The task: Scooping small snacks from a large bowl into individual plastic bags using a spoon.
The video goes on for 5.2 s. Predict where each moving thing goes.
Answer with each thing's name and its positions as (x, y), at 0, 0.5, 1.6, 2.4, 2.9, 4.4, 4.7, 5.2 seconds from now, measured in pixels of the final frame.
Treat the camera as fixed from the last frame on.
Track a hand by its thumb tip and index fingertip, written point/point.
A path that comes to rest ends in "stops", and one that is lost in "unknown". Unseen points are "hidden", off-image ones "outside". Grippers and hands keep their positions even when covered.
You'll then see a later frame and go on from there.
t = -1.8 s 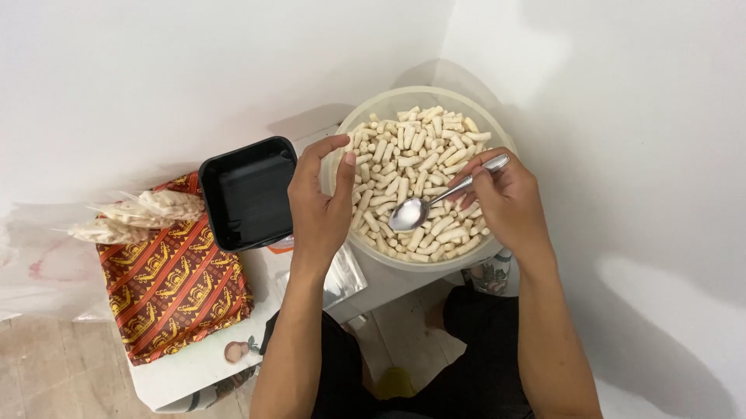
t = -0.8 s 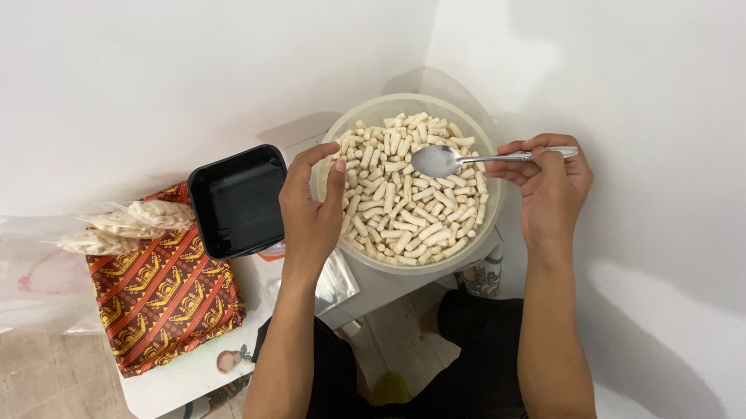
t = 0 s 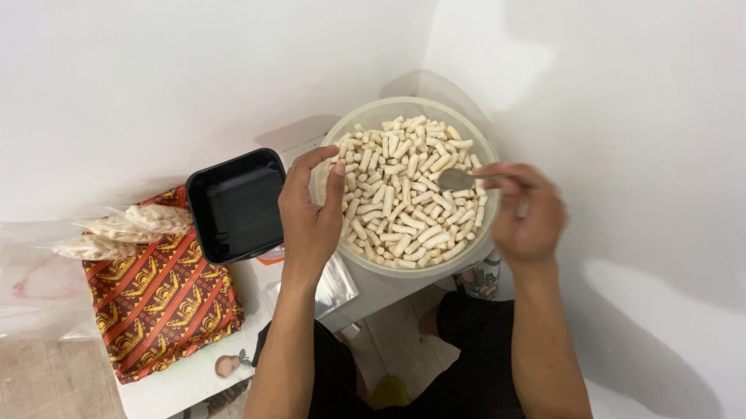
metal spoon: (480, 177) (456, 186) (467, 195) stops
left hand: (337, 166)/(336, 150) (329, 170)/(327, 154) (286, 271)/(283, 271) (296, 309)/(281, 310) (278, 309)/(275, 317) (300, 328)/(277, 282) (302, 327)/(275, 282) (305, 310)/(288, 273)
right hand: (509, 177)/(504, 162) (446, 192)/(461, 153) (360, 298)/(356, 287) (325, 290)/(344, 256) (333, 289)/(338, 273) (349, 278)/(350, 273) (346, 285)/(347, 281) (336, 290)/(335, 289)

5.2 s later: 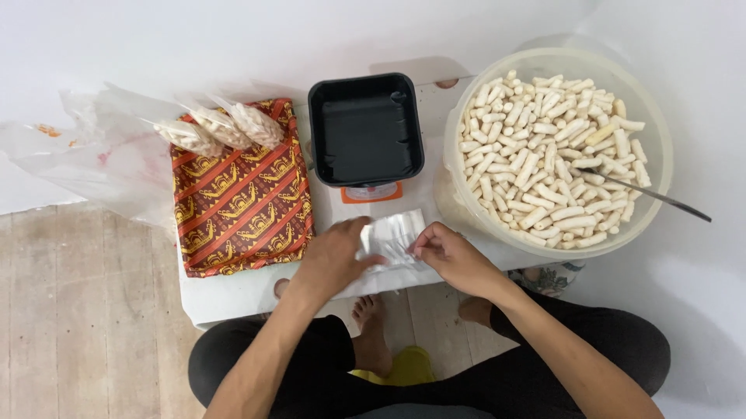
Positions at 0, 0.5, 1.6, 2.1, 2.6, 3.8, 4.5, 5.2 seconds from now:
small empty clear plastic bag: (392, 248) (408, 252) (426, 255) (460, 239) (480, 241) (488, 239) (516, 203) (526, 214)
left hand: (381, 261)/(369, 219) (438, 275)/(432, 216) (407, 251)/(420, 258) (437, 262)/(442, 258) (469, 276)/(467, 268) (472, 241)/(465, 237) (510, 285)/(506, 241) (522, 303)/(518, 246)
right hand: (423, 251)/(417, 249) (422, 257)/(425, 240) (426, 231)/(435, 199) (449, 250)/(452, 246) (486, 271)/(487, 263) (526, 256)/(511, 241) (510, 283)/(501, 241) (522, 279)/(508, 236)

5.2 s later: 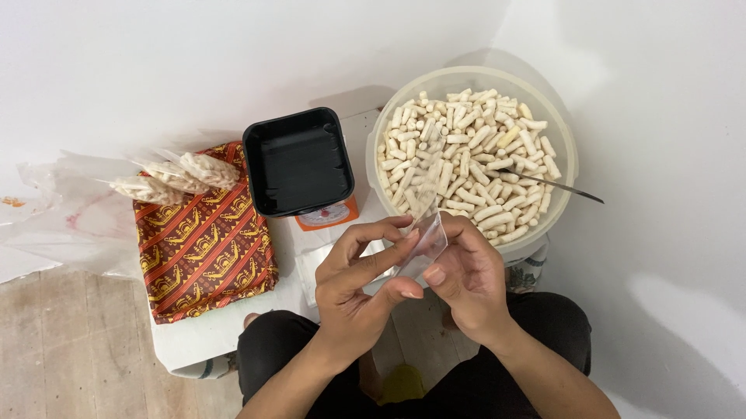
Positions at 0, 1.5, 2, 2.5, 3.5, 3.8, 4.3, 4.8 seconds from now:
small empty clear plastic bag: (424, 215) (437, 203) (424, 159) (421, 129) (431, 98) (468, 84) (462, 88) (467, 86)
left hand: (424, 296)/(419, 245) (420, 266)/(426, 239) (425, 204)/(427, 185) (430, 165)/(422, 162) (448, 161)/(445, 161) (444, 154)/(448, 136) (450, 152)/(453, 155) (457, 147)/(460, 152)
right hand: (429, 274)/(421, 237) (434, 248)/(428, 248) (432, 199)/(423, 199) (438, 166)/(436, 159) (463, 162)/(457, 144) (452, 170)/(452, 141) (462, 165)/(457, 145) (467, 156)/(468, 137)

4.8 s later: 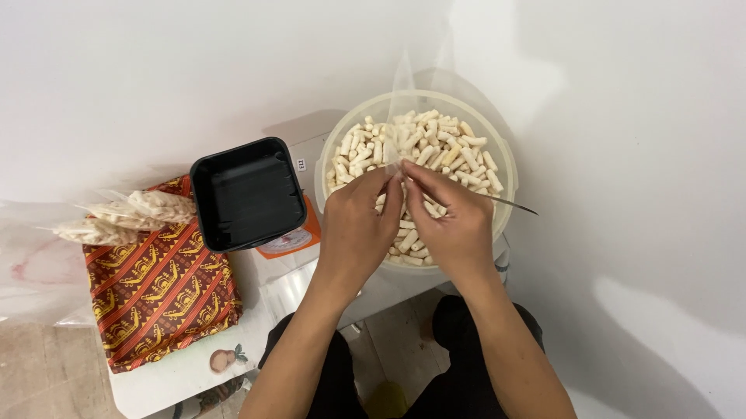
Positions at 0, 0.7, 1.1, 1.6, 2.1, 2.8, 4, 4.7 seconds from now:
small empty clear plastic bag: (400, 116) (385, 115) (389, 114) (408, 112) (398, 135) (425, 178) (423, 177) (417, 181)
left hand: (395, 177)/(399, 180) (392, 176)/(392, 185) (400, 171)/(395, 183) (407, 167)/(404, 178) (400, 180)/(397, 186) (354, 158)/(346, 149) (359, 174)/(336, 147) (355, 163)/(347, 139)
right hand: (410, 182)/(406, 165) (405, 177)/(400, 166) (402, 170)/(405, 160) (421, 168)/(423, 155) (445, 156)/(448, 150) (468, 182)/(451, 191) (469, 194)/(454, 189) (454, 209)/(438, 196)

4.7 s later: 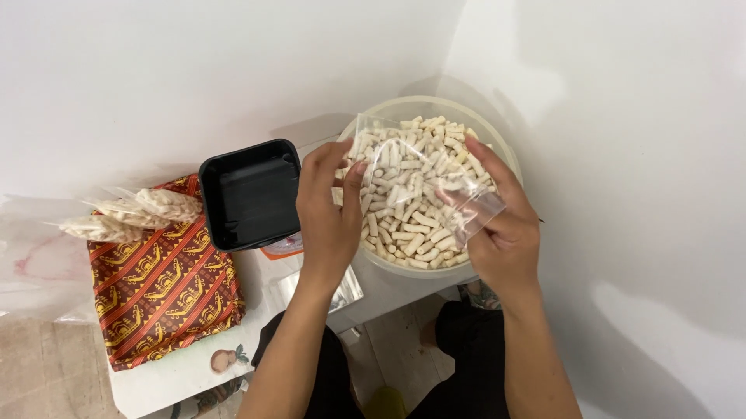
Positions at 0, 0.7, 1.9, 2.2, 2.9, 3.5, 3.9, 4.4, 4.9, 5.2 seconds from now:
small empty clear plastic bag: (422, 180) (397, 186) (422, 186) (428, 202) (421, 208) (421, 211) (415, 206) (416, 205) (416, 195) (411, 197)
left hand: (361, 162)/(353, 138) (355, 163)/(340, 139) (366, 177)/(362, 145) (369, 183)/(381, 161) (397, 196)/(413, 174) (389, 188)/(403, 156) (382, 178)/(388, 162) (375, 185)/(386, 149) (340, 192)/(353, 151) (358, 175)/(354, 156)
right hand: (457, 208)/(443, 195) (411, 222)/(399, 208) (447, 200)/(429, 201) (454, 202)/(432, 194) (443, 228)/(415, 211) (440, 227)/(421, 207) (438, 230)/(417, 208) (444, 224)/(423, 204) (452, 221)/(431, 203) (447, 225)/(424, 210)

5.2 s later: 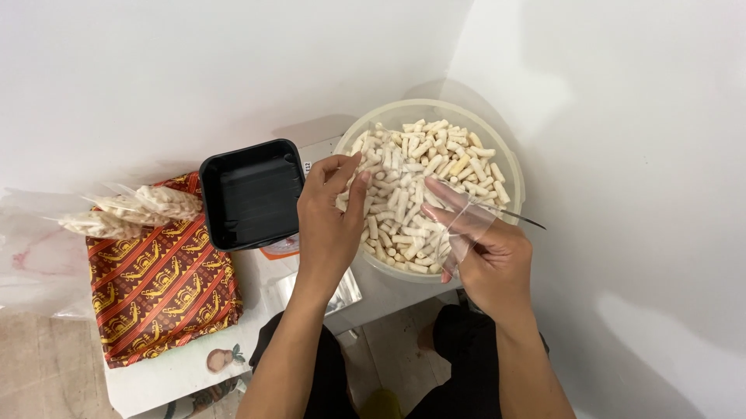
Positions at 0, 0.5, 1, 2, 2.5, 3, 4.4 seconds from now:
small empty clear plastic bag: (417, 198) (413, 200) (414, 202) (425, 216) (432, 218) (435, 216) (419, 221)
left hand: (364, 175)/(361, 156) (357, 173)/(357, 154) (353, 171)/(356, 153) (401, 212)/(376, 136) (392, 201)/(385, 163) (396, 207)/(379, 153) (366, 179)/(366, 167)
right hand: (453, 227)/(430, 211) (449, 229)/(422, 213) (448, 232)/(419, 215) (450, 237)/(431, 229) (462, 234)/(445, 225) (464, 236)/(452, 225) (439, 253)/(412, 252)

